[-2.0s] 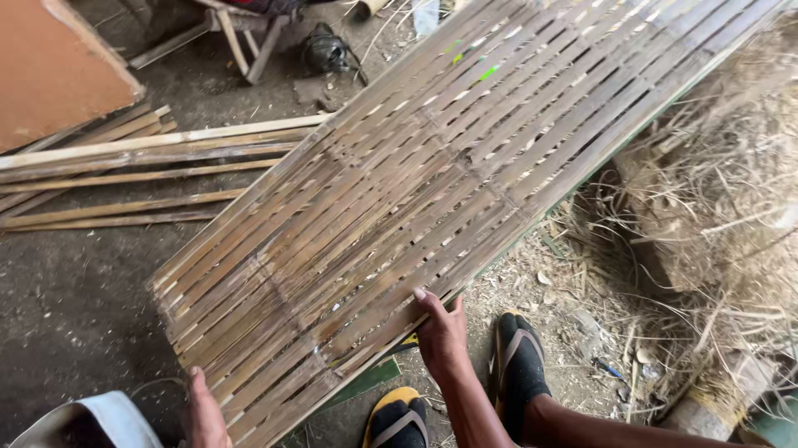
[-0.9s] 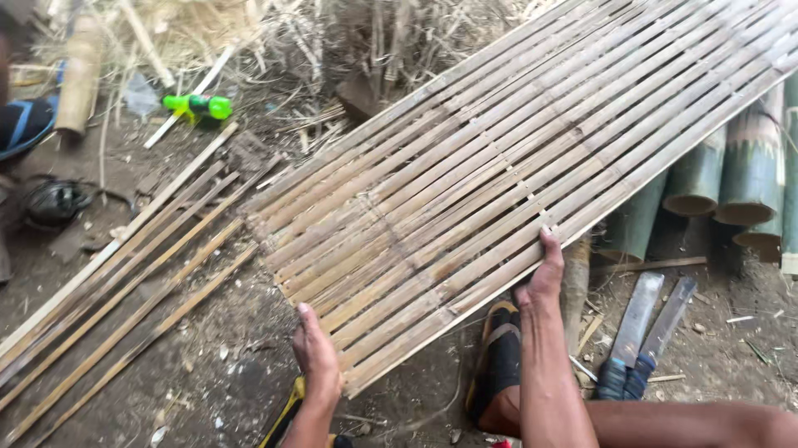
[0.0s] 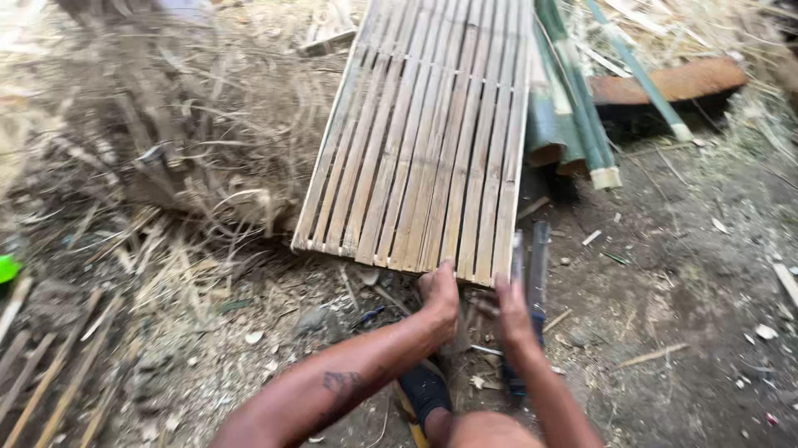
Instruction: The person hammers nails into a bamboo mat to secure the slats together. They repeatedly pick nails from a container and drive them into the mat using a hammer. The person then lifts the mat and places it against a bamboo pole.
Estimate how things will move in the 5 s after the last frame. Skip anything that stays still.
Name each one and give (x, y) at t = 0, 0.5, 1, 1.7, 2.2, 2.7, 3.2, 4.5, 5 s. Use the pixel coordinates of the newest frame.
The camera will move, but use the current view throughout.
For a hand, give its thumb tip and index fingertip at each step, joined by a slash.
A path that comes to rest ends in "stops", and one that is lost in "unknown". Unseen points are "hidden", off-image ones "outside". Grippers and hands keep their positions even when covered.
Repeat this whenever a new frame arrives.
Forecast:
slatted bamboo mat: (424, 124) (505, 107) (484, 114) stops
ladder-like bamboo frame: hidden (284, 42) (284, 42) (284, 42) (284, 42) (284, 42) (284, 42) outside outside
left hand: (451, 259)/(454, 275) (455, 270)/(456, 267) (433, 289)/(434, 283) outside/(88, 432) outside outside outside (279, 36)/(273, 16) (258, 26)/(250, 5)
right hand: (502, 273)/(506, 269) (592, 219)/(576, 224) (452, 276)/(458, 266) outside outside outside outside (323, 44)/(328, 52) outside

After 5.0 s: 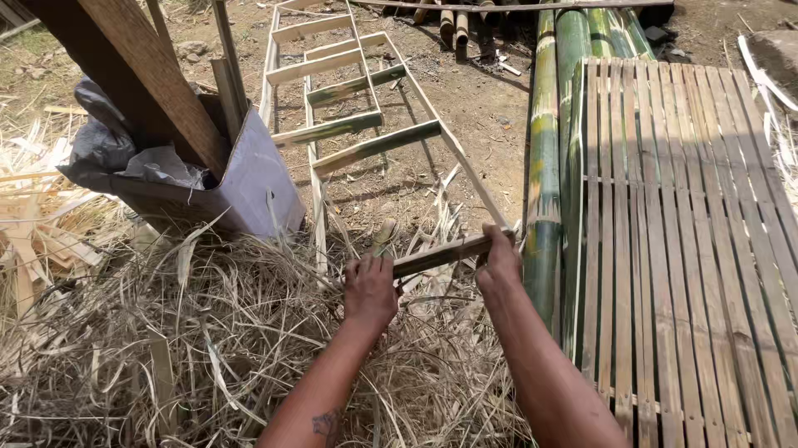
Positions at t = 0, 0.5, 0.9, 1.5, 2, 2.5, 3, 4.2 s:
ladder-like bamboo frame: (374, 139) (381, 166) (355, 241) (288, 402) outside outside outside outside
left hand: (386, 284)/(385, 257) (536, 433)/(516, 407) outside unknown
right hand: (486, 224)/(491, 232) (484, 317)/(553, 310) unknown

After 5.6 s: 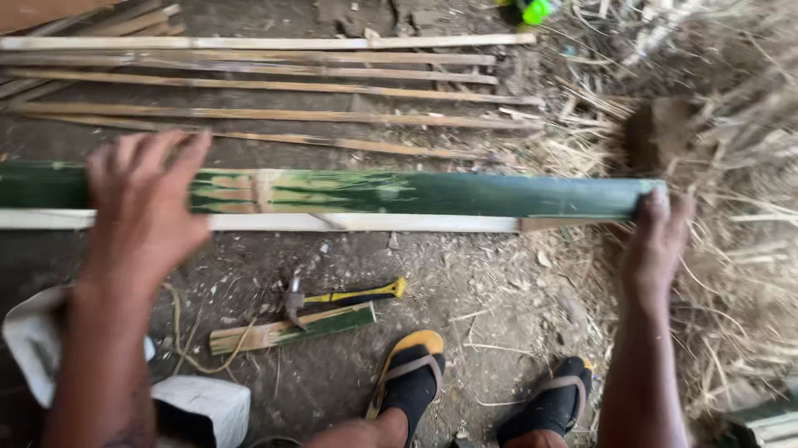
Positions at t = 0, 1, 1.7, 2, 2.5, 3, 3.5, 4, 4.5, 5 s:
ladder-like bamboo frame: (299, 205) (167, 249) (74, 277) (251, 238) (289, 239) (260, 183) (214, 180) (181, 181) (230, 137) (243, 129)
left hand: (206, 214)/(211, 135) (309, 296)/(304, 276) (311, 299)/(309, 278) (317, 306)/(313, 288) (322, 302)/(319, 286) (291, 130)/(296, 132) (291, 101)/(294, 111) (330, 149)/(273, 128) (327, 156)/(308, 141) (328, 156)/(320, 153)
right hand: (655, 187)/(664, 176) (457, 308)/(445, 261) (462, 310)/(449, 261) (459, 311)/(445, 269) (464, 297)/(447, 254) (571, 237)/(585, 222) (502, 220)/(515, 207) (495, 205)/(505, 205) (497, 212)/(507, 212) (504, 220)/(505, 234)

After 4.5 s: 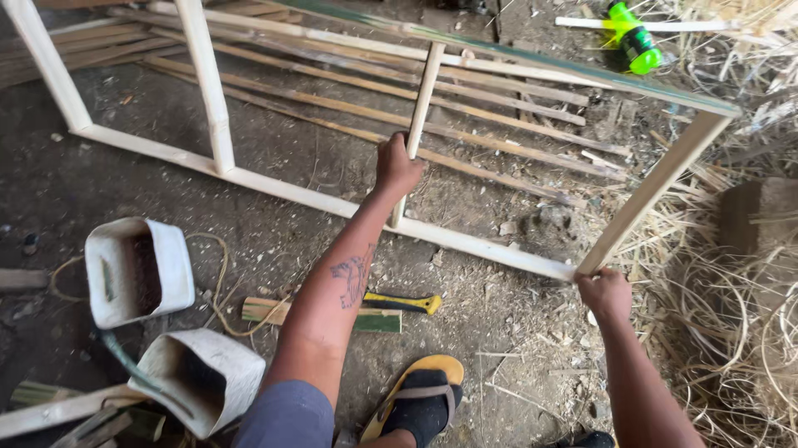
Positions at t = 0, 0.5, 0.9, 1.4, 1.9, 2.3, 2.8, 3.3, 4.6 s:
ladder-like bamboo frame: (337, 118) (350, 115) (302, 154) (279, 169) (270, 191) (277, 180) (266, 183) (266, 183) (301, 207)
yellow and black claw hammer: (387, 301) (387, 301) (387, 301) (387, 301) (387, 301) (387, 301) (387, 301) (413, 282) (578, 315)
short green split bamboo piece: (349, 319) (349, 319) (349, 319) (349, 319) (349, 319) (349, 319) (308, 301) (334, 308) (320, 367)
left hand: (419, 161)/(407, 141) (420, 161)/(414, 155) (384, 182)/(376, 178) (363, 223)/(351, 196) (389, 293)/(400, 285) (385, 288)/(392, 286) (358, 317)/(359, 291) (367, 311)/(389, 289) (392, 247)/(394, 237)
right hand: (578, 276)/(590, 279) (583, 288)/(578, 303) (563, 271)/(568, 292) (540, 274)/(554, 286) (546, 292)/(552, 305) (535, 289)/(547, 305) (424, 330)/(419, 298) (464, 289)/(463, 288) (543, 278)/(566, 271)

